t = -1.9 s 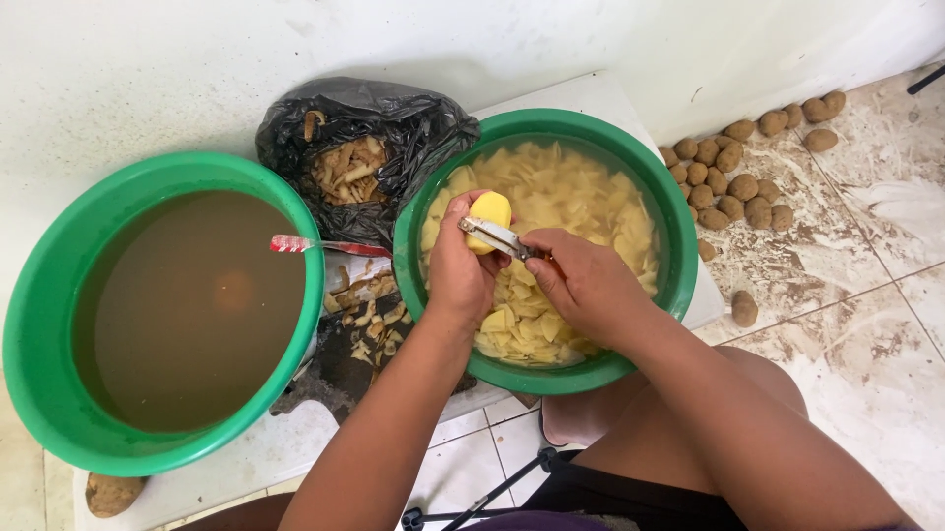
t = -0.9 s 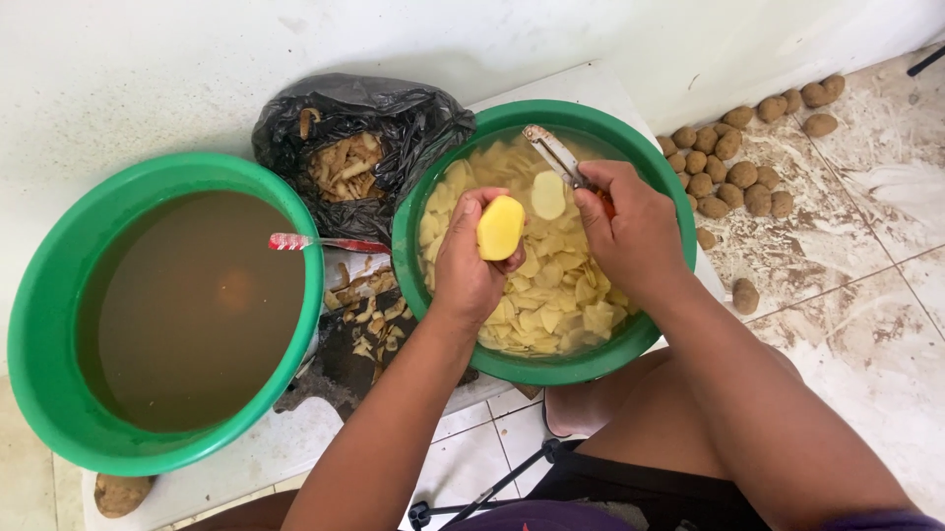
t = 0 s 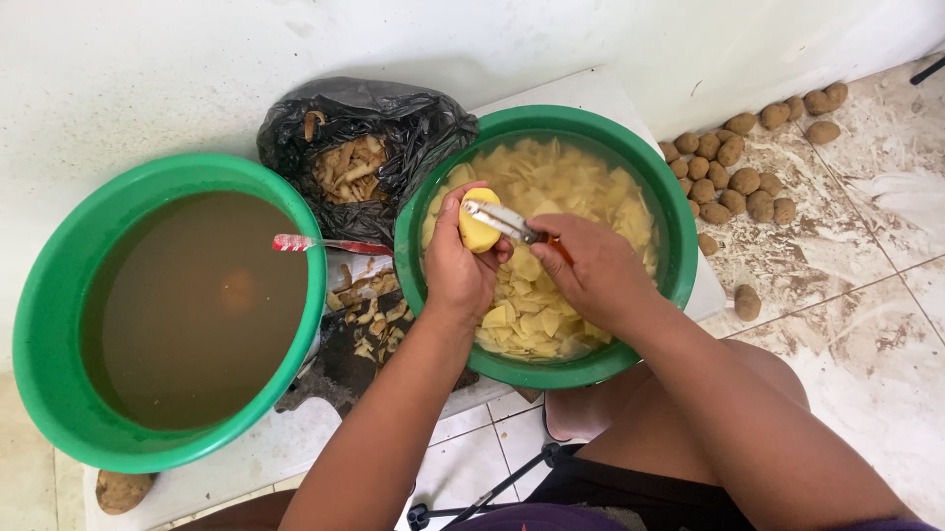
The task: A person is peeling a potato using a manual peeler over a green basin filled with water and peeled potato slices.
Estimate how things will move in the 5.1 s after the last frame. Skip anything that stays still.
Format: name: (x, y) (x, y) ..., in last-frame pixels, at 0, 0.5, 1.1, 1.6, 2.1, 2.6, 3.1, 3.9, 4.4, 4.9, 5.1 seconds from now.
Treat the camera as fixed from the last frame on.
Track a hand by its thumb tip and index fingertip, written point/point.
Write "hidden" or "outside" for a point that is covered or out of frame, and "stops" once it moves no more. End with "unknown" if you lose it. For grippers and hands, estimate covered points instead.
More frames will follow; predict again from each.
peeled yellow potato: (478, 220) (485, 218) (485, 219) (497, 228) (488, 225) (506, 241) (492, 224) (496, 227) (490, 222) (480, 217) (482, 222)
metal peeler with orange handle: (523, 232) (513, 255) (514, 254) (523, 241) (516, 248) (586, 172) (591, 172) (572, 193) (556, 207) (537, 227) (529, 233)
left hand: (456, 203)/(480, 185) (455, 198)/(480, 184) (455, 200)/(473, 192) (471, 204)/(486, 198) (457, 204)/(475, 197) (483, 210)/(502, 205) (493, 212)/(490, 196) (481, 221)/(496, 200) (470, 214)/(490, 184) (456, 202)/(476, 186) (445, 196)/(481, 190)
right hand: (536, 243)/(531, 226) (526, 264)/(521, 248) (528, 264)/(524, 250) (535, 251)/(532, 238) (529, 257)/(525, 243) (595, 190)/(603, 158) (594, 191)/(607, 164) (572, 208)/(582, 184) (557, 223)/(563, 200) (546, 243)/(546, 219) (536, 249)/(536, 227)

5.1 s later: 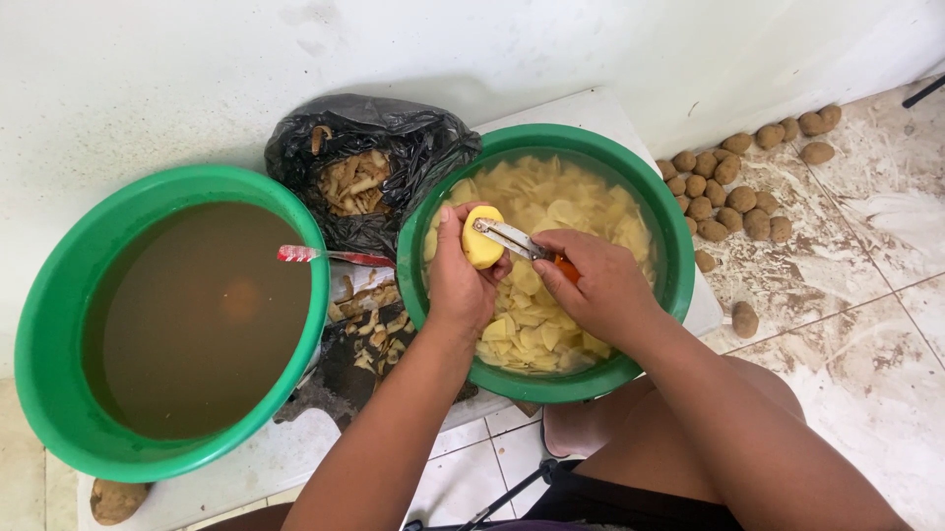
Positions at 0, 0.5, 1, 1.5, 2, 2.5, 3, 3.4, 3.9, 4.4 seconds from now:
peeled yellow potato: (483, 236) (485, 233) (498, 241) (502, 247) (498, 244) (475, 235) (478, 238) (478, 236) (487, 231) (479, 236)
metal peeler with orange handle: (529, 248) (517, 271) (518, 263) (590, 191) (601, 192) (607, 181) (556, 215) (513, 272) (521, 264) (516, 271)
left hand: (447, 210)/(482, 204) (454, 213)/(479, 206) (469, 217)/(493, 211) (478, 216)/(505, 217) (475, 217)/(499, 212) (464, 219)/(470, 205) (452, 220)/(483, 203) (452, 215)/(475, 205) (449, 210)/(483, 203) (442, 213)/(478, 206)
right hand: (536, 263)/(536, 242) (528, 283)/(525, 263) (528, 273)/(526, 257) (582, 207)/(604, 183) (576, 237)/(587, 207) (602, 212)/(596, 180) (557, 240)/(561, 203) (521, 287)/(529, 270) (531, 277)/(539, 265) (526, 284)/(539, 273)

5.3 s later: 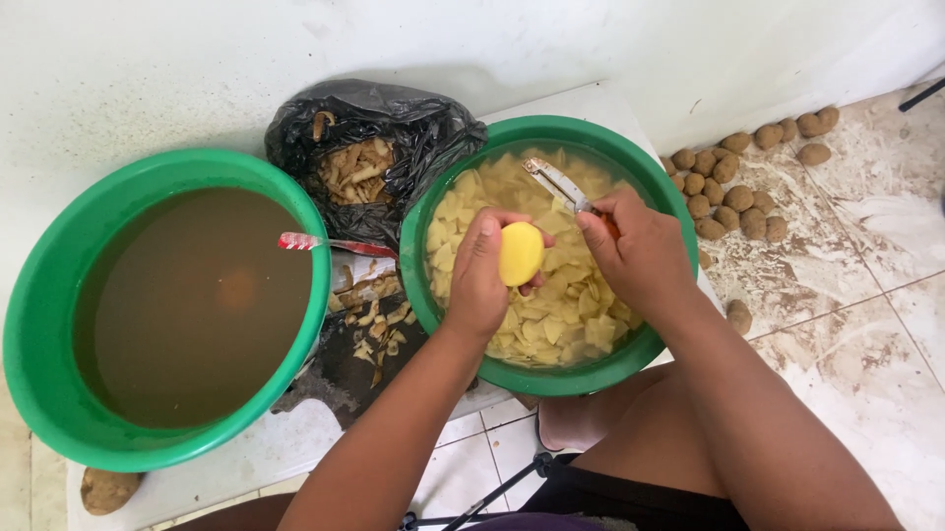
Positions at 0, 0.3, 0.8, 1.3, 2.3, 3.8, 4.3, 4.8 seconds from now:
peeled yellow potato: (518, 252) (504, 237) (498, 231) (510, 243) (505, 232) (503, 235) (506, 222) (486, 222)
metal peeler with orange handle: (576, 198) (563, 215) (530, 264) (574, 202) (614, 179) (604, 180) (593, 180) (526, 253)
left hand: (485, 222)/(523, 222) (467, 210)/(504, 210) (461, 207)/(497, 208) (475, 214)/(510, 216) (491, 215)/(509, 199) (498, 234)/(517, 204) (487, 214)/(498, 183) (452, 205)/(485, 206)
right hand: (582, 220)/(600, 212) (568, 231)/(582, 218) (541, 274)/(551, 263) (579, 222)/(596, 213) (610, 195)/(632, 187) (590, 207)/(606, 181) (591, 213)/(596, 193) (533, 261)/(537, 253)

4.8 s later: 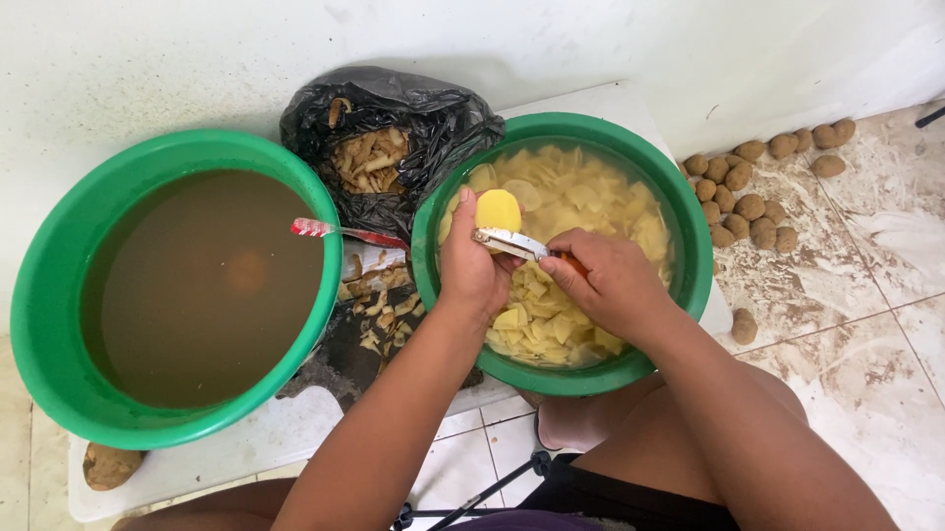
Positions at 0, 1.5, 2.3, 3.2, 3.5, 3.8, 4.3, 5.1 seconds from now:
peeled yellow potato: (498, 218) (529, 237) (505, 220) (518, 232) (530, 246) (535, 246) (515, 235) (511, 225)
metal peeler with orange handle: (537, 251) (601, 185) (543, 255) (543, 243) (596, 187) (591, 196) (598, 190) (541, 257)
left hand: (464, 199)/(497, 202) (526, 214)/(537, 205) (478, 200)/(502, 200) (490, 202)/(512, 202) (510, 211)/(534, 213) (513, 210)/(541, 221) (498, 206)/(519, 207) (485, 202)/(506, 202)
right hand: (545, 259)/(548, 251) (598, 204)/(621, 198) (548, 267)/(560, 260) (545, 253)/(559, 247) (598, 198)/(611, 200) (560, 233)/(579, 194) (592, 219)/(606, 192) (547, 269)/(555, 259)

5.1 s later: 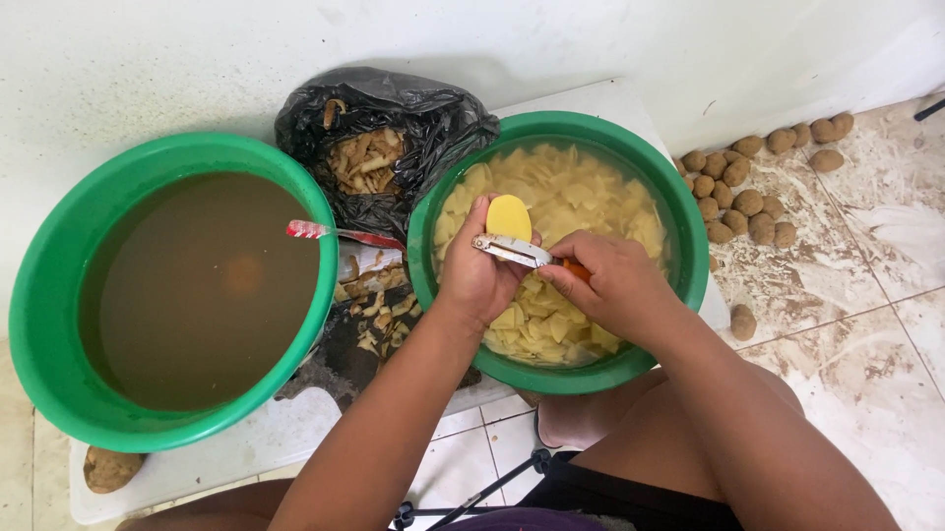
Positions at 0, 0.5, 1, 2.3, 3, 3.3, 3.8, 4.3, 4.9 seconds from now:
peeled yellow potato: (508, 224) (510, 230) (518, 244) (522, 247) (526, 248) (524, 244) (522, 227) (510, 226) (509, 219)
metal peeler with orange handle: (537, 257) (534, 256) (604, 186) (603, 191) (622, 188) (638, 175) (608, 189) (564, 217) (544, 246)
left hand: (482, 202)/(502, 201) (485, 201)/(503, 201) (498, 209)/(519, 211) (502, 205)/(533, 219) (506, 213)/(531, 219) (508, 222)/(527, 218) (514, 205)/(511, 196) (476, 198)/(504, 193) (473, 197)/(500, 187)
right hand: (544, 268)/(551, 258) (543, 266)/(551, 257) (606, 201)/(624, 199) (573, 230)/(580, 202) (587, 221)/(600, 193) (601, 210)/(624, 186) (598, 224)/(612, 201) (574, 232)/(572, 223) (550, 260)/(559, 252)

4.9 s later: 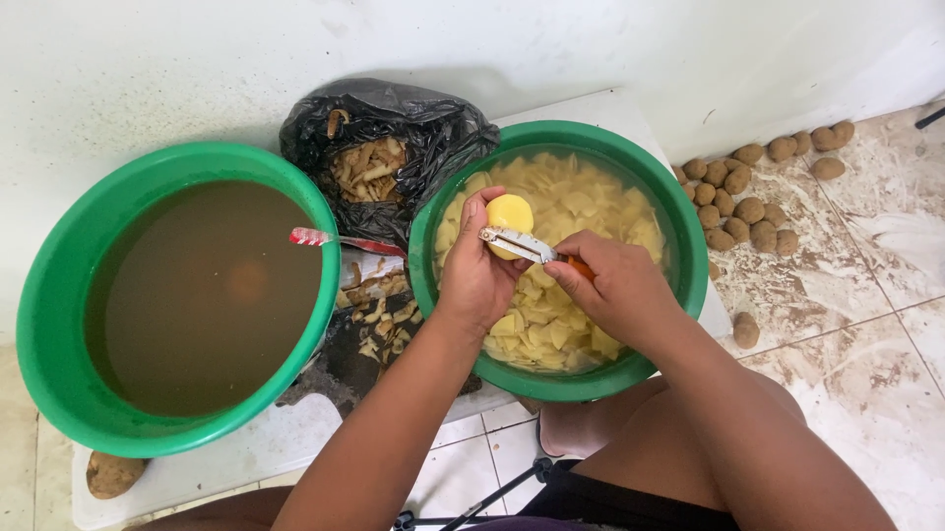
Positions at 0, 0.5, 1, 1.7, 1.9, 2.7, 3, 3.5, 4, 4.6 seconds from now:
peeled yellow potato: (508, 226) (503, 227) (519, 247) (512, 237) (505, 235) (507, 234) (526, 249) (491, 231) (548, 267) (426, 297)
metal peeler with orange handle: (542, 252) (528, 258) (581, 199) (606, 189) (555, 231) (527, 252) (581, 195) (618, 177) (567, 210) (433, 257)
left hand: (472, 203)/(498, 193) (464, 203)/(497, 198) (475, 217)/(508, 212) (476, 208)/(508, 207) (467, 208)/(498, 204) (466, 212)/(499, 203) (486, 220)/(521, 216) (458, 206)/(483, 200) (567, 256)/(566, 215) (445, 290)/(440, 242)
right hand: (548, 265)/(557, 258) (534, 272)/(546, 266) (583, 213)/(597, 215) (592, 216)/(607, 203) (560, 240)/(560, 245) (528, 263)/(539, 268) (583, 208)/(582, 218) (618, 202)/(623, 185) (573, 233)/(589, 213) (663, 223)/(691, 173)

